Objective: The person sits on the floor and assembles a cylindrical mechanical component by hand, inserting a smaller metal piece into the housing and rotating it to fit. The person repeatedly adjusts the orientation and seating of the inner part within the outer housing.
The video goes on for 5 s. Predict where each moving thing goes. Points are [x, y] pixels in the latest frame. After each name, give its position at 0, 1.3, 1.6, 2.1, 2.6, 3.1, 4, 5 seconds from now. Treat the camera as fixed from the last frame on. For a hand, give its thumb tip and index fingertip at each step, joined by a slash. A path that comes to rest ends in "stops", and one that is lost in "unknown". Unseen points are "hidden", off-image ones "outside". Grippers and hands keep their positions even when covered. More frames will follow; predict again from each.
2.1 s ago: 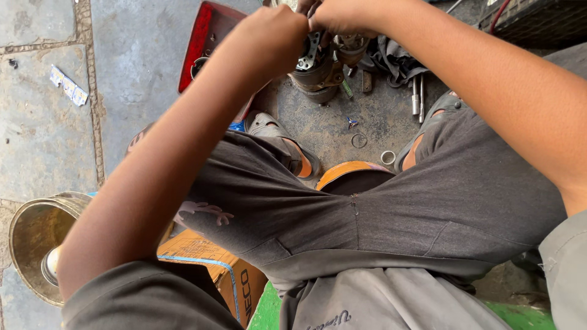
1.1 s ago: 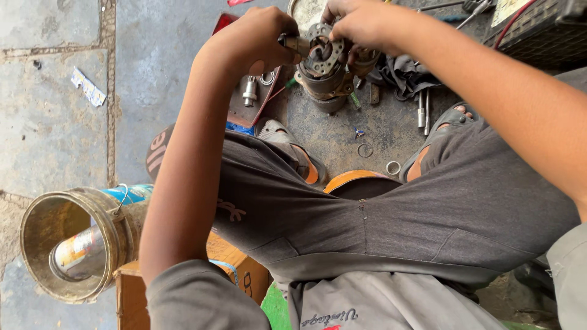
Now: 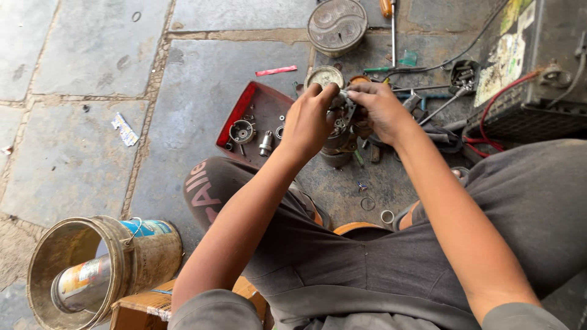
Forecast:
round metal brush holder plate: [341, 110] [348, 111] [349, 111] [340, 115] [327, 117] [328, 116] [327, 120] [321, 116]
left hand: [335, 114]/[335, 92] [346, 119]/[347, 106] [343, 117]/[340, 109] [336, 124]/[340, 102] [317, 120]/[338, 105] [322, 113]/[335, 100] [326, 124]/[334, 109] [326, 112]/[303, 109]
right hand: [352, 92]/[345, 94] [355, 98]/[352, 105] [352, 99]/[350, 104] [345, 101]/[340, 96] [343, 103]/[331, 94] [330, 98]/[330, 95] [334, 111]/[331, 111] [329, 108]/[333, 108]

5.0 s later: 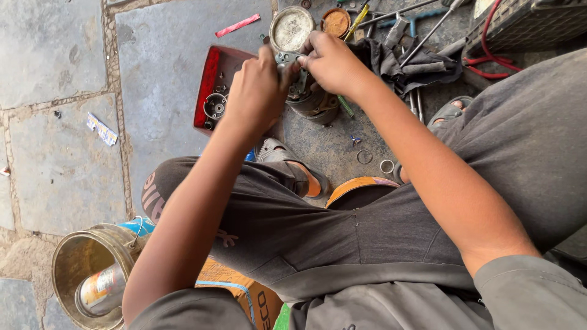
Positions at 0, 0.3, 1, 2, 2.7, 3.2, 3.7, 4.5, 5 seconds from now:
round metal brush holder plate: [293, 72] [292, 69] [296, 68] [289, 68] [301, 58] [299, 60] [300, 71] [307, 68] [310, 66]
shiny steel socket: hidden hidden hidden [245, 104] hidden hidden hidden hidden [279, 37]
left hand: [296, 66]/[270, 68] [294, 61]/[272, 56] [292, 78]/[281, 71] [263, 112]/[256, 99] [300, 77]/[288, 57] [301, 79]/[288, 56] [298, 82]/[296, 56] [304, 84]/[290, 64] [300, 34]/[286, 26]
right hand: [301, 60]/[306, 58] [301, 64]/[301, 58] [298, 63]/[297, 58] [298, 50]/[297, 44] [302, 44]/[303, 44] [300, 44]/[301, 42] [298, 55]/[299, 49] [309, 54]/[305, 45] [326, 44]/[310, 13]

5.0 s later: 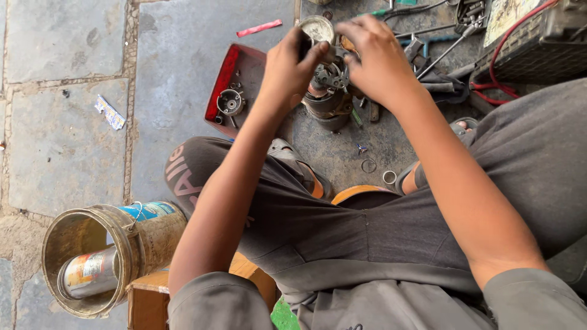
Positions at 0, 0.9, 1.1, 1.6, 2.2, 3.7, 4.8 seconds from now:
round metal brush holder plate: [330, 73] [336, 89] [330, 83] [343, 85] [331, 94] [337, 101] [338, 91]
shiny steel socket: [305, 43] [360, 73] [359, 83] [357, 94] [343, 92] [347, 106] [341, 89]
left hand: [326, 42]/[312, 34] [334, 119]/[326, 78] [336, 91]/[335, 83] [332, 91]/[340, 63] [318, 114]/[336, 60] [338, 123]/[339, 74] [338, 112]/[338, 58]
right hand: [348, 55]/[337, 24] [360, 80]/[361, 67] [357, 90]/[361, 73] [352, 102]/[363, 83] [337, 99]/[346, 89] [343, 117]/[351, 103] [338, 100]/[345, 81]

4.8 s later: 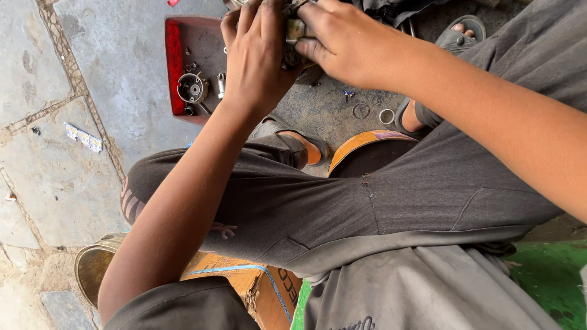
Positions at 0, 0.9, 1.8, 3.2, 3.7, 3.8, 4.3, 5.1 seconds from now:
round metal brush holder plate: [292, 35] hidden [287, 49] [284, 53] [274, 49] [273, 47] [274, 33] [283, 40]
shiny steel socket: [296, 30] hidden [299, 44] [289, 50] [295, 39] [296, 37] [302, 26] [294, 30]
left hand: [305, 59]/outside [295, 62]/[286, 18] [296, 64]/[279, 22] [291, 75]/[279, 13] [288, 66]/[268, 22] [290, 67]/[271, 20] [290, 63]/outside [302, 68]/[275, 6]
right hand: [297, 47]/[299, 18] [327, 50]/[324, 42] [303, 58]/[303, 35] [308, 50]/[305, 36] unknown

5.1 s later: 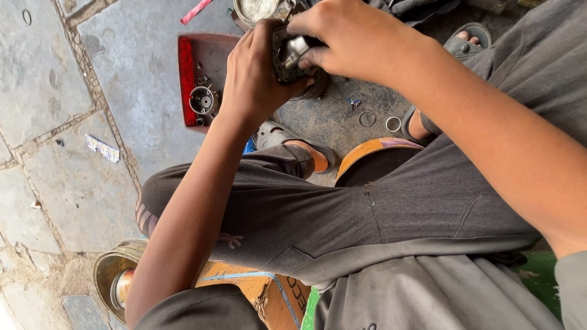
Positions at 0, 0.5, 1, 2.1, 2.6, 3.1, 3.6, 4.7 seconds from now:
round metal brush holder plate: [288, 55] [287, 52] [285, 39] [304, 11] [292, 10] [285, 19] [297, 7] [299, 5]
shiny steel socket: [298, 46] [298, 43] [288, 9] outside hidden hidden hidden outside
left hand: [307, 80]/[280, 24] [307, 70]/[278, 29] [302, 64]/[272, 25] [322, 48]/outside [291, 18]/[272, 16] [280, 13]/[268, 9] [279, 14]/[275, 6] [283, 30]/[270, 8]
right hand: [308, 60]/[294, 35] [300, 59]/[296, 30] [307, 32]/[291, 19] outside [298, 5]/[312, 11] [299, 50]/[287, 26] [309, 32]/[315, 23] outside

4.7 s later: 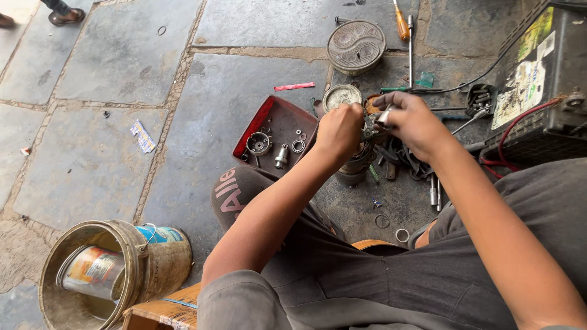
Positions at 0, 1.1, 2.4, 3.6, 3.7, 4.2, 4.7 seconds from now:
round metal brush holder plate: [371, 126] [351, 127] [348, 140] [346, 137] [347, 137] [342, 138] [342, 139]
shiny steel socket: [385, 117] [367, 120] [363, 139] [357, 137] [358, 137] [351, 136] [350, 134]
left hand: [352, 134]/[351, 118] [351, 127]/[351, 130] [349, 120]/[343, 133] [346, 119]/[335, 135] [346, 120]/[334, 135] [340, 117]/[334, 130] [343, 115]/[333, 126]
right hand: [381, 116]/[373, 102] [359, 133]/[367, 110] [355, 147]/[354, 128] [352, 148]/[354, 128] [354, 147]/[354, 127] [348, 145]/[349, 124] [353, 138]/[347, 124]

